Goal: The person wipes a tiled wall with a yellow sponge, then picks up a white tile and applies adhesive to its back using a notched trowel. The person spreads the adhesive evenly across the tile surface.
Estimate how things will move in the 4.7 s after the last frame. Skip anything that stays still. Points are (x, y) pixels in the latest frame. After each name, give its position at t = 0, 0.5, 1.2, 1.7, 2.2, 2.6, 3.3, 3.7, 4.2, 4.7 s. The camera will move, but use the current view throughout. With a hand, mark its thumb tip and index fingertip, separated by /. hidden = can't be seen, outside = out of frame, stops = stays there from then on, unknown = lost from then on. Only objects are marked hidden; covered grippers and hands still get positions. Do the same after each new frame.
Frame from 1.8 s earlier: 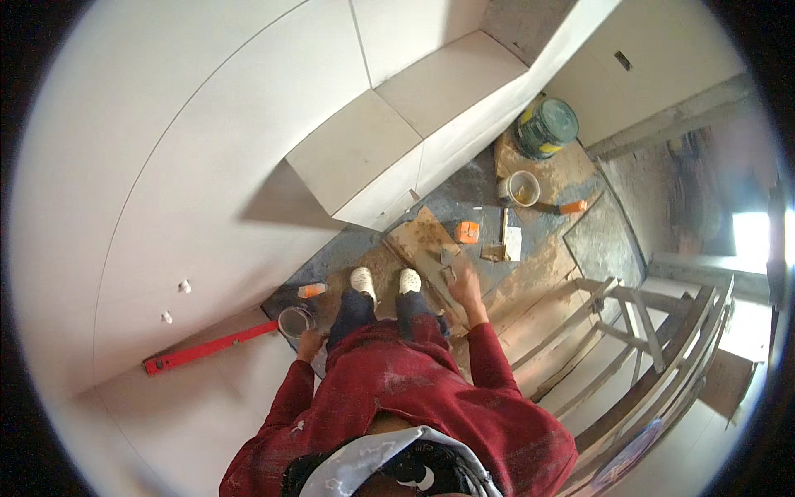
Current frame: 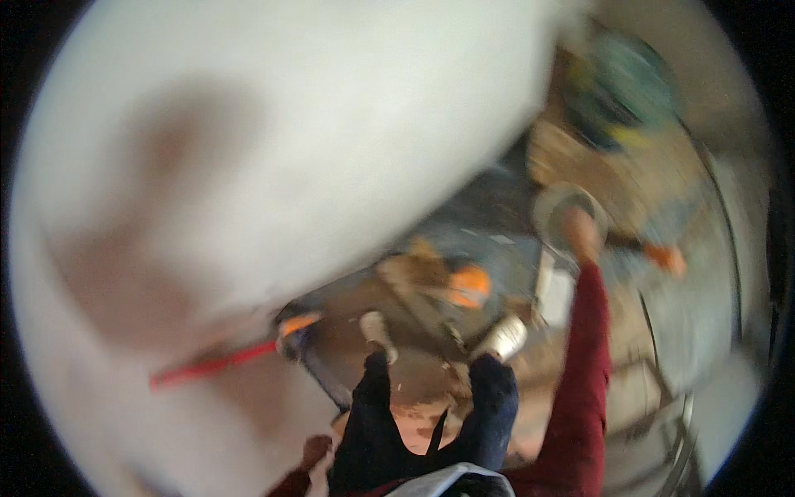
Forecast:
yellow sponge: hidden (572, 267) (186, 287) (170, 328) (139, 379) (132, 397) (131, 274) (127, 278) (175, 425) (388, 361)
left hand: (321, 444)/(320, 444) (291, 408)/(300, 414) (124, 319)/(140, 335) (125, 320)/(142, 331) (125, 318)/(139, 328) (180, 331)/(180, 323) (125, 338)/(110, 306) (131, 341)/(115, 306) (168, 330)/(165, 320) (354, 397)/(339, 378)
right hand: (564, 221)/(565, 218) (570, 264)/(572, 252) (136, 343)/(110, 335) (131, 363)/(114, 360) (134, 389)/(123, 380) (154, 396)/(137, 384) (101, 319)/(87, 291) (104, 314)/(92, 287) (214, 424)/(201, 394) (392, 360)/(406, 343)

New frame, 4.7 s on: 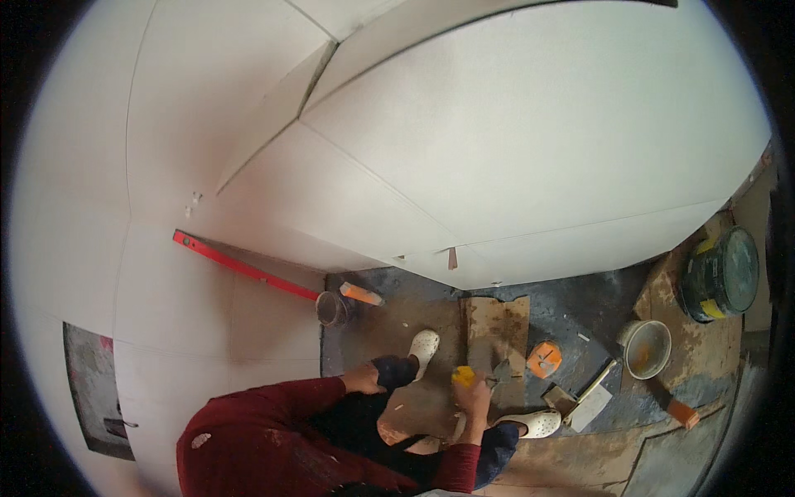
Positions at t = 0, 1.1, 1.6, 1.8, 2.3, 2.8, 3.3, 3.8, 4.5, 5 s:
yellow sponge: (465, 378) (448, 373) (448, 369) (443, 364) (462, 401) (431, 389) (369, 359) (203, 121) (264, 108) (208, 144)
left hand: (385, 394)/(378, 370) (403, 364)/(382, 349) (403, 361)/(385, 344) (375, 354)/(374, 347) (350, 389)/(353, 375) (405, 371)/(419, 371) (329, 281)/(340, 275) (267, 225)/(282, 223) (314, 283)/(324, 287) (303, 268)/(314, 267)
right hand: (454, 381)/(472, 374) (446, 379)/(463, 367) (446, 378)/(466, 364) (443, 374)/(461, 360) (467, 399)/(475, 393) (436, 392)/(457, 374) (372, 367)/(418, 345) (255, 121)/(251, 99) (303, 124)/(313, 82) (263, 162)/(256, 123)

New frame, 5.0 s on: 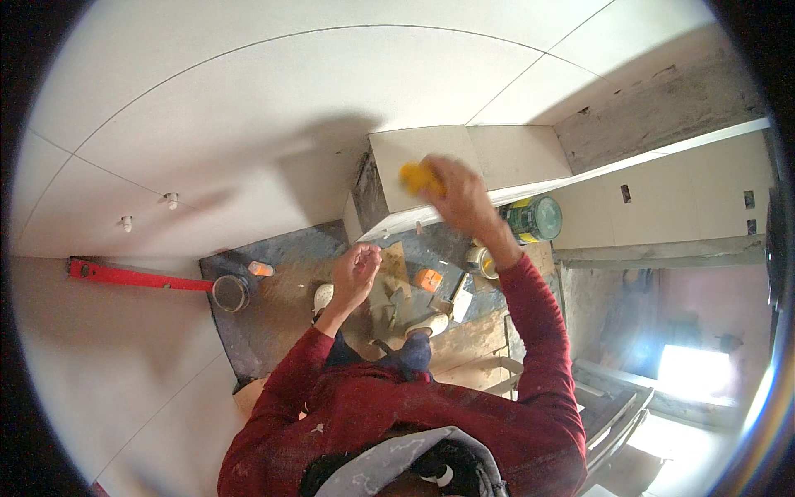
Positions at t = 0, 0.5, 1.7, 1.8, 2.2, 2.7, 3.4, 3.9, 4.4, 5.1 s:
yellow sponge: (421, 180) (404, 225) (453, 131) (442, 126) (404, 149) (401, 251) (501, 267) stops
left hand: (376, 254)/(376, 251) (357, 262)/(359, 258) (346, 270)/(347, 268) (348, 269)/(348, 267) (331, 268)/(333, 267) (341, 269)/(342, 267) (424, 306)/(417, 301) (512, 210)/(510, 192) (504, 179)/(508, 163) (508, 169)/(515, 154)
right hand: (424, 192)/(426, 165) (401, 239)/(415, 227) (456, 146)/(468, 125) (444, 143)/(452, 123) (414, 164)/(416, 141) (412, 262)/(415, 232) (519, 279)/(512, 280) (529, 192)/(525, 179) (533, 164)/(529, 164) (532, 149)/(528, 148)

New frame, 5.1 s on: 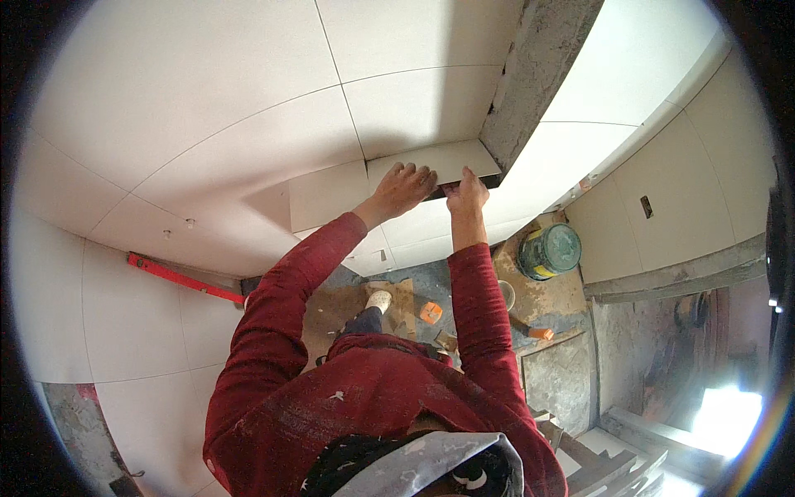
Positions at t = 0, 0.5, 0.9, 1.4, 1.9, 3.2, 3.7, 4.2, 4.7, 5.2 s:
white rectangular tile: (434, 165) (432, 167) (409, 219) (446, 270) (420, 193) (522, 343) (509, 340) (592, 342) (660, 350) (683, 333)
left hand: (428, 191)/(432, 175) (353, 163)/(352, 160) (337, 291)/(347, 295) (353, 312)/(385, 313) (338, 223)/(374, 220) (478, 272)/(495, 283) (465, 271)/(472, 283) (581, 300)/(574, 309) (667, 315)/(656, 324) (694, 312)/(681, 315)
right hand: (464, 167)/(465, 167) (466, 164)/(468, 163) (455, 225)/(454, 224) (489, 295)/(488, 286) (463, 201)/(464, 195) (562, 366)/(557, 347) (549, 357)/(539, 345) (614, 352)/(598, 355) (660, 371)/(651, 369) (678, 350)/(670, 351)

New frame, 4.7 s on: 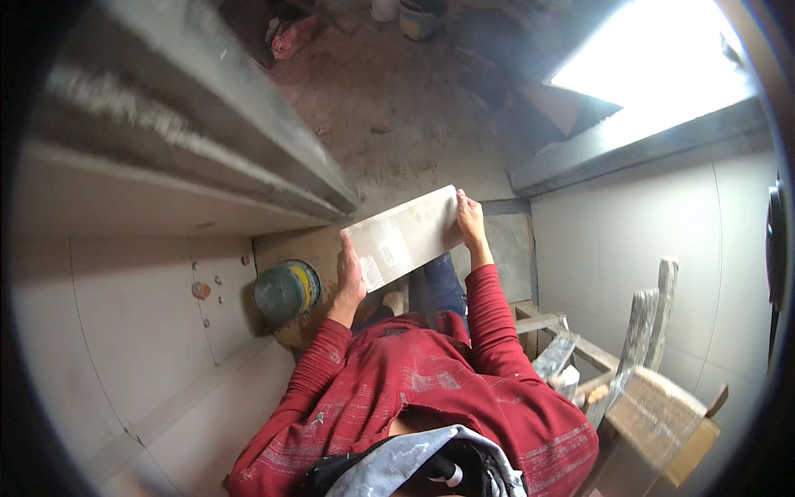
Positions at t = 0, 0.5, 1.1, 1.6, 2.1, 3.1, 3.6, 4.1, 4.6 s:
white rectangular tile: (405, 237) (423, 92) outside (520, 6) (569, 35) (546, 111) (536, 109) (518, 110) (517, 108)
left hand: (340, 237)/(362, 230) (383, 87)/(386, 107) outside (487, 2)/(489, 15) (553, 51)/(556, 58) (537, 139)/(540, 145) (518, 125)/(518, 136) (492, 120)/(492, 129) (489, 119)/(487, 125)
right hand: (459, 191)/(451, 207) (456, 91)/(454, 104) (478, 20)/(475, 30) (541, 22)/(536, 25) (563, 28)/(563, 36) (542, 98)/(541, 99) (540, 102)/(540, 105) (529, 108)/(529, 111) (528, 99)/(530, 102)

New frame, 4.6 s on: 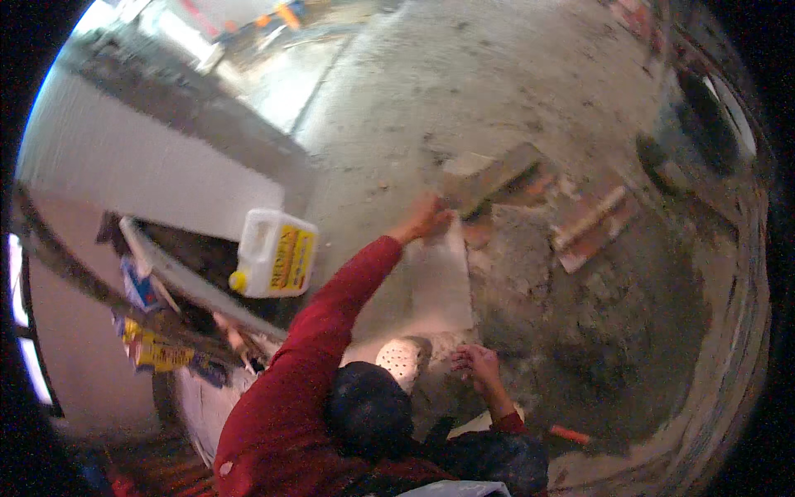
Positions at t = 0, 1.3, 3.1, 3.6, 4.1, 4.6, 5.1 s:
mortar-covered tile: (519, 258) (516, 306) (531, 344) (564, 342) (571, 340) (526, 320) (509, 312)
orange-handled trowel: (576, 437) (568, 439) (504, 397) (532, 367) (525, 334) (528, 333) (541, 362)
left hand: (448, 214)/(438, 205) (510, 210)/(499, 206) (542, 300)/(551, 300) (568, 299)/(565, 297) (568, 286)/(567, 275) (503, 292)/(499, 294) (475, 256)/(477, 257)
right hand: (466, 346)/(458, 350) (579, 434)/(579, 446) (446, 407)/(471, 410) (498, 363)/(506, 369) (491, 338)/(505, 337) (496, 341)/(510, 340) (510, 364)/(518, 368)

